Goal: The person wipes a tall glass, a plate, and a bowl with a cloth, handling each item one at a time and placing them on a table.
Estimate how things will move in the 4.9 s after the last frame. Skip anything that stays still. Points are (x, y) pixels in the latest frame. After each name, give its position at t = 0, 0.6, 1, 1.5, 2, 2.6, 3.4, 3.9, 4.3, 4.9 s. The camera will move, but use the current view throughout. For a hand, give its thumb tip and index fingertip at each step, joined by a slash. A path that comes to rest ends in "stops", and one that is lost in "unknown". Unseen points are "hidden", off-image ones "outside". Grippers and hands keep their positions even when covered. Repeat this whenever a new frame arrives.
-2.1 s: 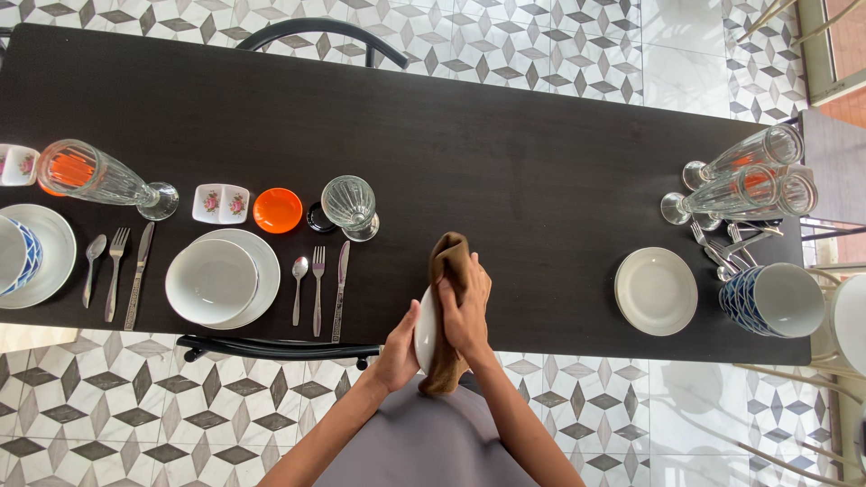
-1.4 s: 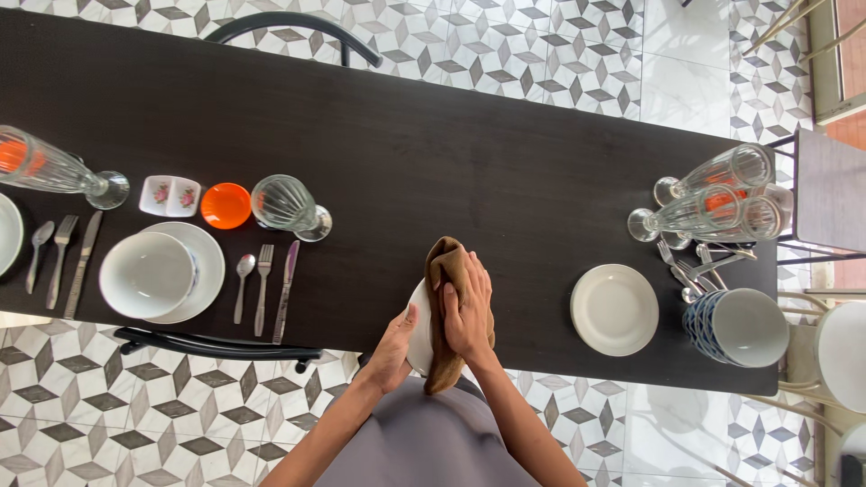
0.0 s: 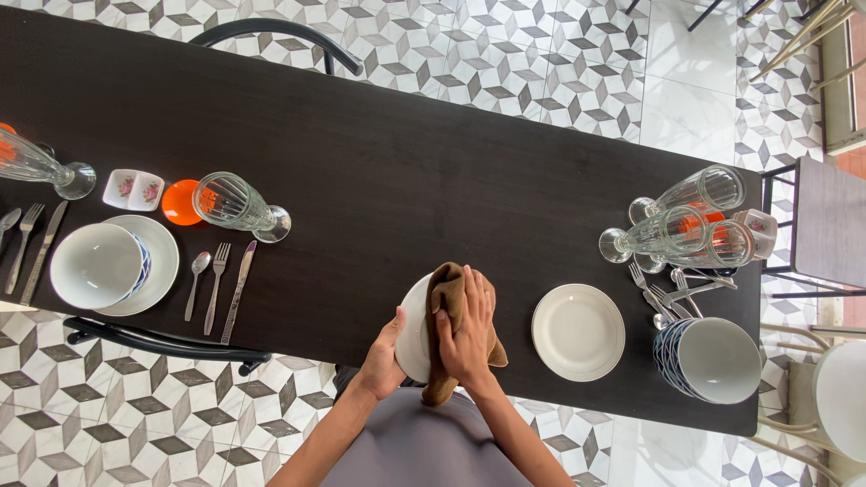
white plate: (425, 329) (429, 337) (434, 347) (438, 335) (436, 344) (437, 343) (436, 321) (436, 327) (429, 298) (435, 306)
brown cloth: (456, 329) (456, 329) (456, 332) (467, 335) (462, 330) (459, 324) (467, 327) (473, 319) (461, 329) (466, 328)
left hand: (397, 307)/(429, 304) (405, 312)/(437, 306) (416, 317)/(442, 318) (412, 311)/(443, 311) (416, 310)/(444, 308) (411, 312)/(439, 308) (394, 296)/(430, 298) (400, 297)/(434, 298) (375, 288)/(410, 279) (384, 295)/(418, 287)
right hand: (441, 311)/(462, 273) (437, 308)/(449, 273) (435, 326)/(433, 290) (461, 314)/(478, 279) (440, 323)/(442, 283) (430, 322)/(427, 284) (475, 311)/(483, 278) (469, 294)/(476, 263) (438, 343)/(454, 297) (449, 334)/(468, 292)

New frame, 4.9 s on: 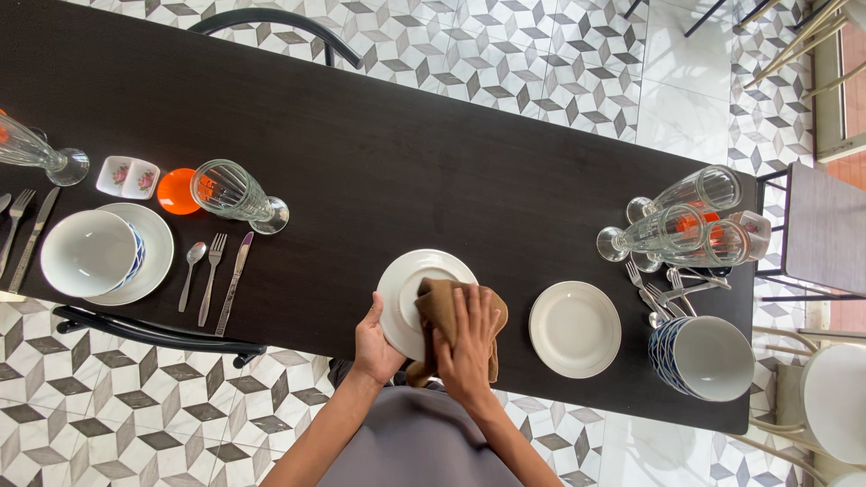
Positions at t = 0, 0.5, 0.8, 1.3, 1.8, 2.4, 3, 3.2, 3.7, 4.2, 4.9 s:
white plate: (426, 304) (429, 317) (426, 307) (434, 324) (433, 309) (437, 338) (429, 307) (432, 316) (436, 316) (429, 332) (399, 303)
brown cloth: (456, 326) (444, 321) (432, 323) (452, 316) (453, 315) (456, 320) (459, 333) (466, 318) (444, 319) (443, 314) (423, 316)
left hand: (375, 293)/(409, 284) (372, 303)/(427, 302) (352, 291)/(418, 289) (408, 308)/(438, 302) (378, 292)/(417, 289) (403, 306)/(437, 305) (368, 290)/(408, 285) (382, 290)/(423, 293) (395, 299)/(421, 295) (393, 300)/(426, 299) (346, 278)/(388, 282)
right hand: (439, 332)/(459, 290) (406, 310)/(420, 266) (404, 343)/(413, 293) (436, 292)/(448, 256) (456, 306)/(475, 270) (427, 314)/(431, 271) (446, 329)/(468, 289) (472, 303)/(489, 270) (398, 356)/(415, 299) (412, 307)/(422, 264) (425, 304)/(449, 272)

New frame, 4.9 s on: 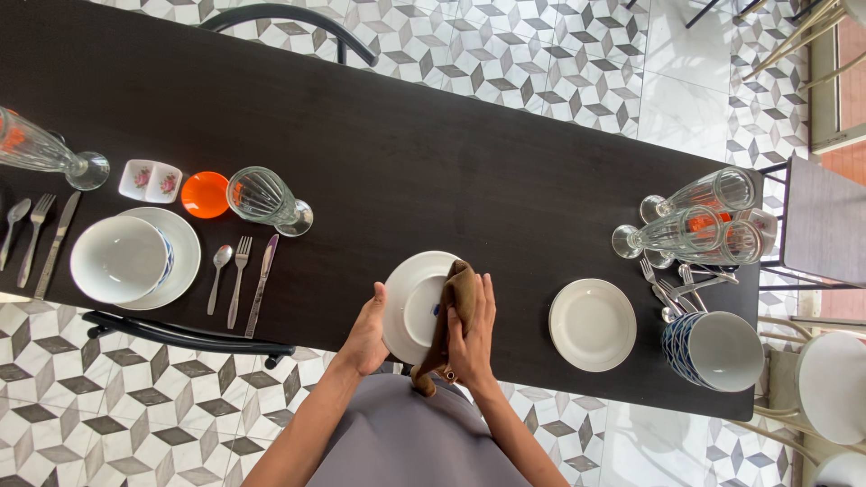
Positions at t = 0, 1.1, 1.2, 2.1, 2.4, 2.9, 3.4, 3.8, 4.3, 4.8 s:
white plate: (428, 308) (417, 303) (422, 307) (427, 300) (433, 289) (434, 310) (426, 308) (422, 284) (430, 276) (405, 295)
brown cloth: (452, 321) (449, 320) (456, 318) (465, 311) (446, 309) (447, 305) (455, 307) (446, 321) (441, 327) (433, 330)
left hand: (377, 284)/(415, 286) (363, 279)/(401, 279) (374, 278)/(411, 282) (380, 274)/(415, 275) (379, 278)/(411, 273) (396, 285)/(427, 282) (378, 282)/(415, 284) (359, 276)/(397, 268) (375, 272)/(405, 268) (363, 271)/(401, 274)
right hand: (454, 309)/(477, 276) (447, 309)/(478, 280) (456, 303)/(482, 274) (439, 309)/(464, 266) (406, 326)/(419, 279) (409, 290)/(423, 248) (459, 267)/(468, 248) (441, 311)/(455, 301) (440, 324)/(441, 323) (420, 352)/(406, 319)

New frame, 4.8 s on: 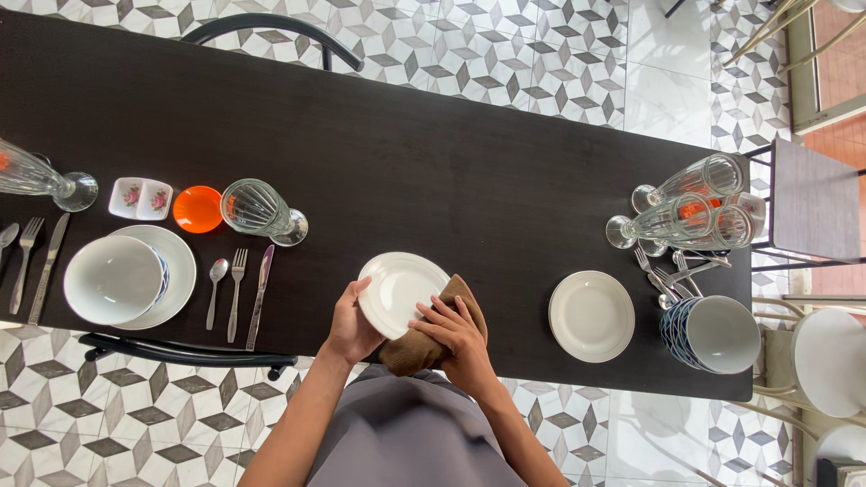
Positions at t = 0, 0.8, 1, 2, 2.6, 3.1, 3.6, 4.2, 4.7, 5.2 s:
white plate: (406, 298) (425, 312) (425, 311) (429, 299) (442, 311) (441, 296) (439, 315) (426, 289) (423, 288) (419, 319)
brown cloth: (436, 331) (445, 311) (433, 318) (438, 314) (450, 312) (439, 321) (457, 311) (455, 317) (448, 320) (464, 317)
left hand: (363, 277)/(401, 278) (378, 288)/(415, 285) (376, 289)/(413, 284) (372, 278)/(418, 277) (376, 284)/(433, 282) (362, 282)/(423, 289) (404, 291)/(434, 284) (378, 280)/(413, 270) (375, 277)/(407, 270) (394, 278)/(422, 285)
right hand: (424, 354)/(408, 322) (414, 335)/(439, 280) (409, 350)/(415, 300) (405, 333)/(401, 290) (410, 296)/(416, 255) (402, 340)/(397, 300) (419, 278)/(434, 238) (460, 287)/(489, 265) (438, 301)/(486, 272) (435, 308)/(450, 269)

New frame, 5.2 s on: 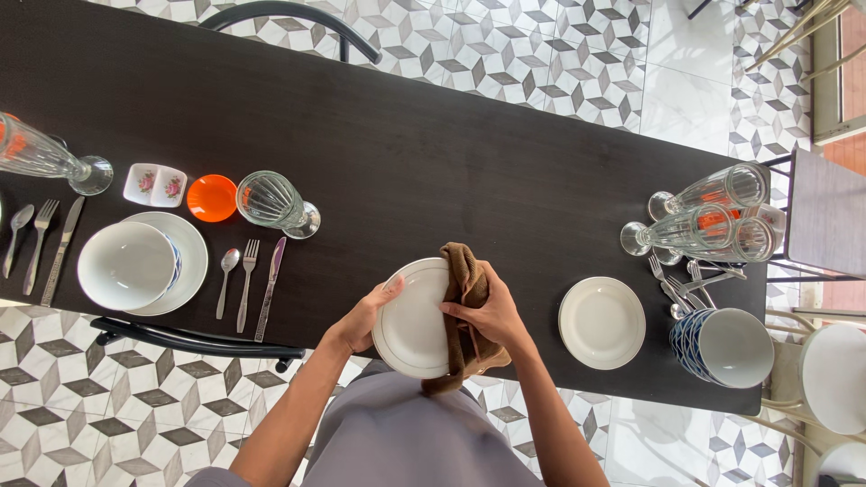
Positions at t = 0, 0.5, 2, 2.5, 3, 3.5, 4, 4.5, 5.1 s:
white plate: (422, 318) (426, 336) (431, 336) (437, 328) (423, 283) (421, 287) (425, 288) (442, 307) (431, 288)
brown cloth: (468, 318) (461, 316) (474, 329) (480, 316) (450, 327) (538, 283) (448, 296) (467, 280) (436, 301)
left hand: (399, 275)/(427, 283) (419, 289)/(434, 302) (415, 290)/(423, 294) (414, 283)/(430, 291) (371, 268)/(390, 261) (374, 270)/(390, 272) (378, 270)/(396, 268) (402, 279)/(427, 278) (380, 265)/(410, 266)
right hand: (439, 307)/(456, 269) (429, 309)/(434, 270) (463, 315)/(463, 289) (466, 293)/(472, 278) (454, 318)/(465, 296) (546, 285)/(556, 271) (451, 301)/(491, 272) (424, 293)/(461, 251) (408, 346)/(402, 311)

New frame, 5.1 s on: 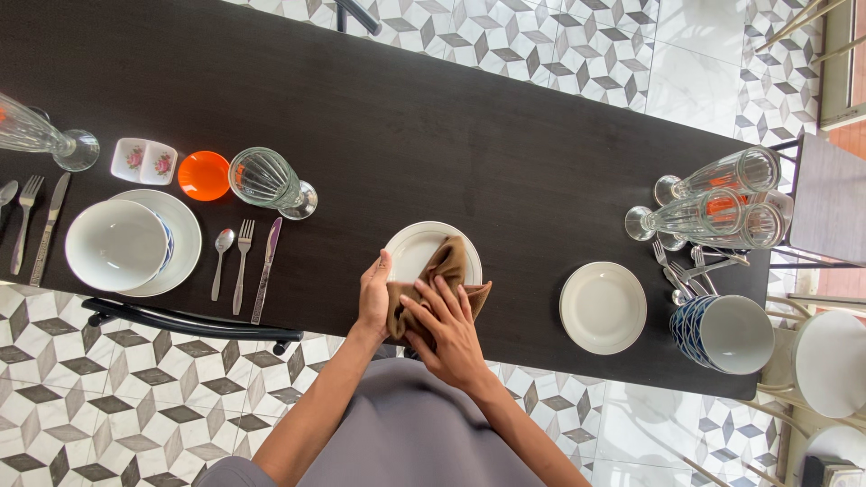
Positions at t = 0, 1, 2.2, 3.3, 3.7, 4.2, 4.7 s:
white plate: (432, 276) (424, 265) (426, 276) (425, 309) (425, 291) (426, 256) (438, 279)
brown cloth: (437, 289) (450, 299) (459, 294) (471, 302) (468, 280) (450, 295) (462, 253)
left hand: (380, 252)/(410, 252) (365, 253)/(392, 245) (376, 248)/(401, 252) (426, 271)/(429, 275) (397, 252)/(412, 258) (374, 240)/(398, 234) (398, 247)/(423, 250)
right hand: (407, 334)/(402, 299) (438, 300)/(464, 285) (452, 289)/(465, 280) (469, 309)/(468, 289) (462, 280)/(473, 263) (446, 295)/(478, 275) (453, 271)/(451, 238)

